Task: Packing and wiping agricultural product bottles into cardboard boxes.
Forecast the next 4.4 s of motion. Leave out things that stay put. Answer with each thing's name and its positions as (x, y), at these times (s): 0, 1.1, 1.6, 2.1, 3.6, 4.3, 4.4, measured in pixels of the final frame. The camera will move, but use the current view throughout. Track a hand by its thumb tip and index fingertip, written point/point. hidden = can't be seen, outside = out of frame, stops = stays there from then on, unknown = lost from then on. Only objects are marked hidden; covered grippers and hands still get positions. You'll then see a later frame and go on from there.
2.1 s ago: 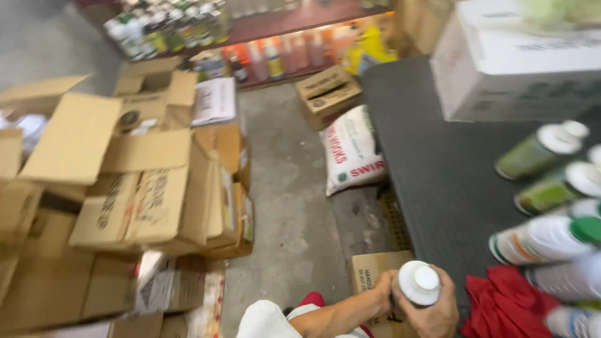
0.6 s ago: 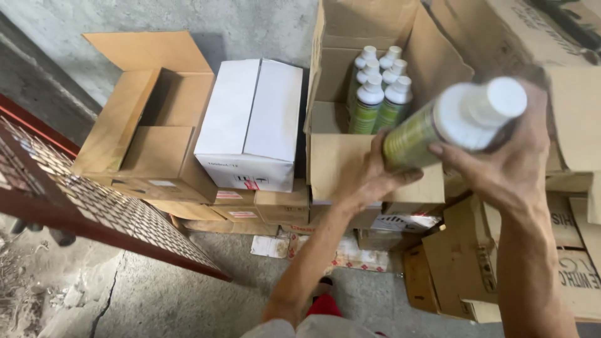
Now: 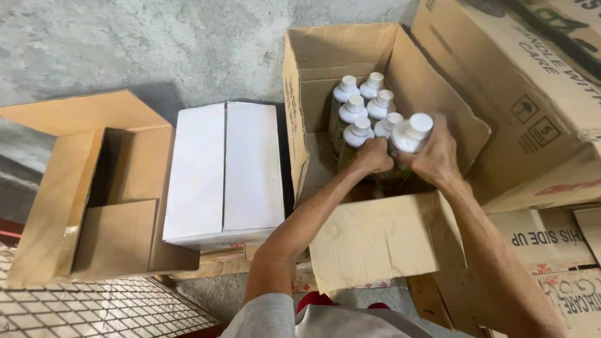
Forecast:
white bottle with green label: (408, 143) (415, 165) hidden hidden hidden hidden hidden
left hand: (387, 164)/(380, 159) (404, 195)/(403, 186) outside outside unknown
right hand: (394, 154)/(424, 117) (434, 235)/(454, 205) outside outside outside outside outside

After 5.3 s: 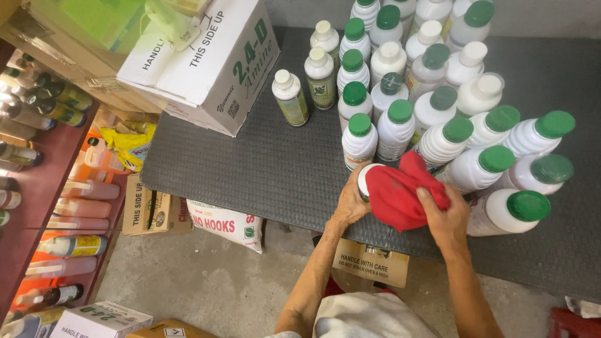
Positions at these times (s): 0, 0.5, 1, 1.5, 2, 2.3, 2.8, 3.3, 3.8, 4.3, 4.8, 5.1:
white bottle with green label: (369, 182) (377, 180) (366, 173) (366, 178) (377, 187) (375, 186) (381, 175) (321, 198) (326, 216) (349, 217) (354, 205) (357, 196)
red cloth: (404, 192) (410, 202) (387, 193) (377, 191) (387, 197) (392, 179) (391, 206) (371, 199) (375, 202) (392, 195) (385, 205) (381, 208)
left hand: (383, 200)/(368, 162) (396, 190)/(368, 164) (379, 183)/(360, 157) (382, 196)/(375, 169) (386, 210)/(379, 178) (398, 196)/(373, 175) (395, 187)/(379, 152) (334, 192)/(329, 181) (328, 228)/(318, 197) (328, 223)/(326, 218) (340, 218)/(343, 201) (358, 196)/(339, 176)
right hand: (421, 193)/(424, 185) (389, 193)/(406, 175) (367, 181)/(395, 149) (355, 195)/(362, 163) (385, 198)/(375, 160) (364, 187)/(381, 164) (401, 185)/(407, 188) (349, 193)/(349, 191) (339, 190)/(338, 192) (364, 199)/(368, 186) (377, 183)/(378, 182) (398, 183)/(393, 182)

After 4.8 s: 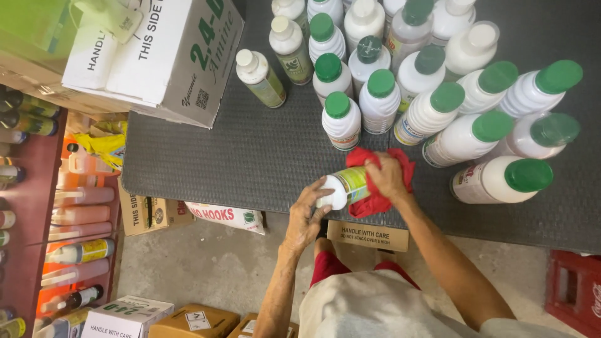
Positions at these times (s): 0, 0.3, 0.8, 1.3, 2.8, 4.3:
white bottle with green label: (346, 188) (349, 177) (369, 176) (360, 172) (297, 275) outside
red cloth: (379, 183) (376, 186) (387, 187) (392, 187) (388, 175) (388, 175)
left hand: (330, 208)/(332, 191) (348, 181)/(326, 161) (384, 190)/(349, 158) (355, 171)/(343, 158) (287, 273)/(300, 258) outside
right hand: (369, 161)/(370, 157) (391, 157)/(386, 155) (400, 167)/(388, 161) (423, 161)/(397, 156) (289, 318)/(269, 275) unknown

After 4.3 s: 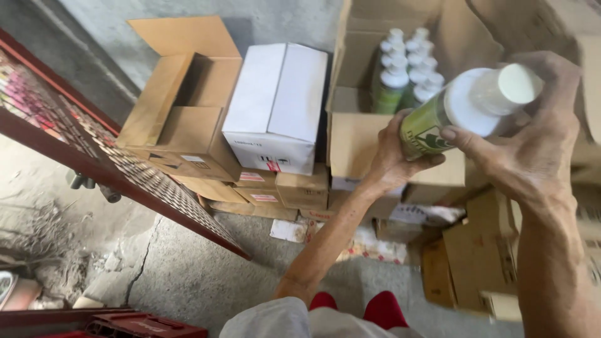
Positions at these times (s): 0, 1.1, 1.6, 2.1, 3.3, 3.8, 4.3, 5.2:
white bottle with green label: (460, 115) (395, 95) (409, 86) hidden hidden hidden hidden hidden
left hand: (444, 161)/(423, 115) (389, 115)/(381, 102) (411, 106)/(401, 71) (465, 310)/(494, 293) outside outside unknown
right hand: (445, 130)/(528, 69) (398, 96)/(404, 66) (416, 118)/(438, 93) (455, 306)/(499, 304) outside outside outside unknown

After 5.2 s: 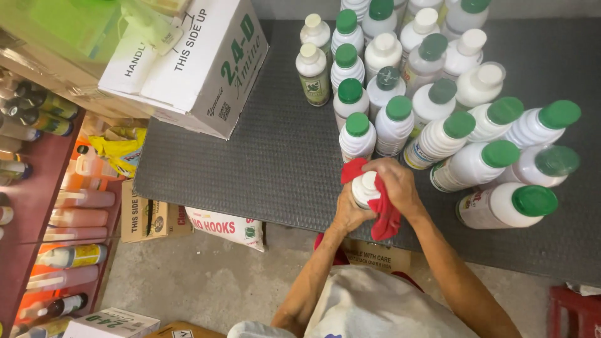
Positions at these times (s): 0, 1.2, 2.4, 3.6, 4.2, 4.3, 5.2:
white bottle with green label: (367, 190) (362, 188) (347, 198) (362, 208) (365, 196) (370, 191) (388, 182)
red cloth: (377, 199) (385, 203) (376, 210) (391, 227) (440, 167) (424, 193) (436, 210)
left hand: (380, 211)/(362, 177) (380, 199)/(365, 179) (329, 201)/(322, 191) (371, 217)/(363, 196) (377, 194)/(367, 179) (385, 193)/(375, 176) (410, 198)/(392, 161)
right hand: (379, 170)/(368, 169) (407, 174)/(396, 170) (395, 190)/(390, 184) (391, 193)/(384, 194) (447, 187)/(445, 176) (412, 214)/(420, 185) (400, 214)/(412, 181)

